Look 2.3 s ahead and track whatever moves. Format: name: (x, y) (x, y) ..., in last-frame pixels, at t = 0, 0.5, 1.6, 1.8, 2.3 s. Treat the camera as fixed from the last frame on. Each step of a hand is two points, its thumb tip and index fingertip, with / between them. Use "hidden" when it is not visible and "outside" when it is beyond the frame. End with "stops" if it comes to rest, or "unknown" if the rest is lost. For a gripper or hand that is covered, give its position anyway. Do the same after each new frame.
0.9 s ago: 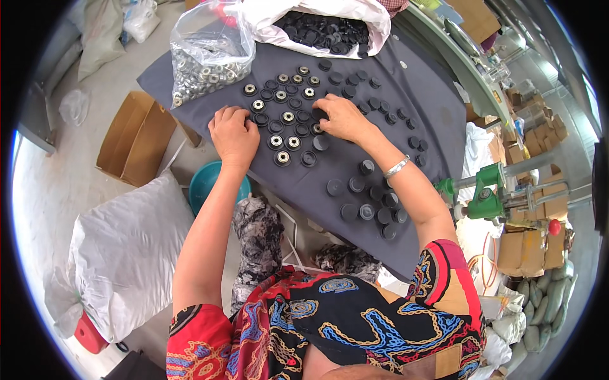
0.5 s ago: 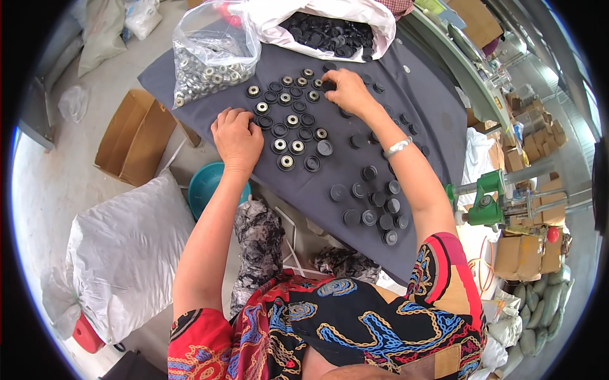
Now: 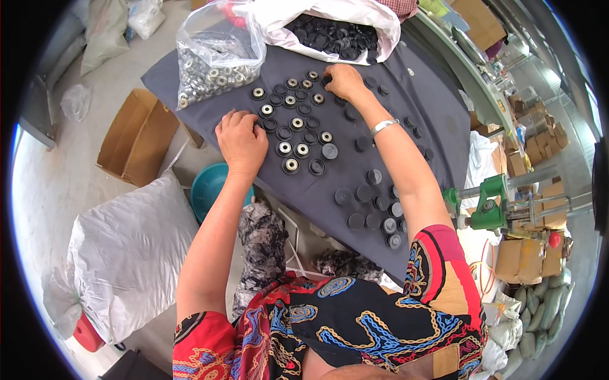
right hand: (330, 88)/(325, 77) (326, 100)/(325, 94) (327, 124)/(326, 111) (336, 128)/(326, 114) (327, 124)/(325, 113)

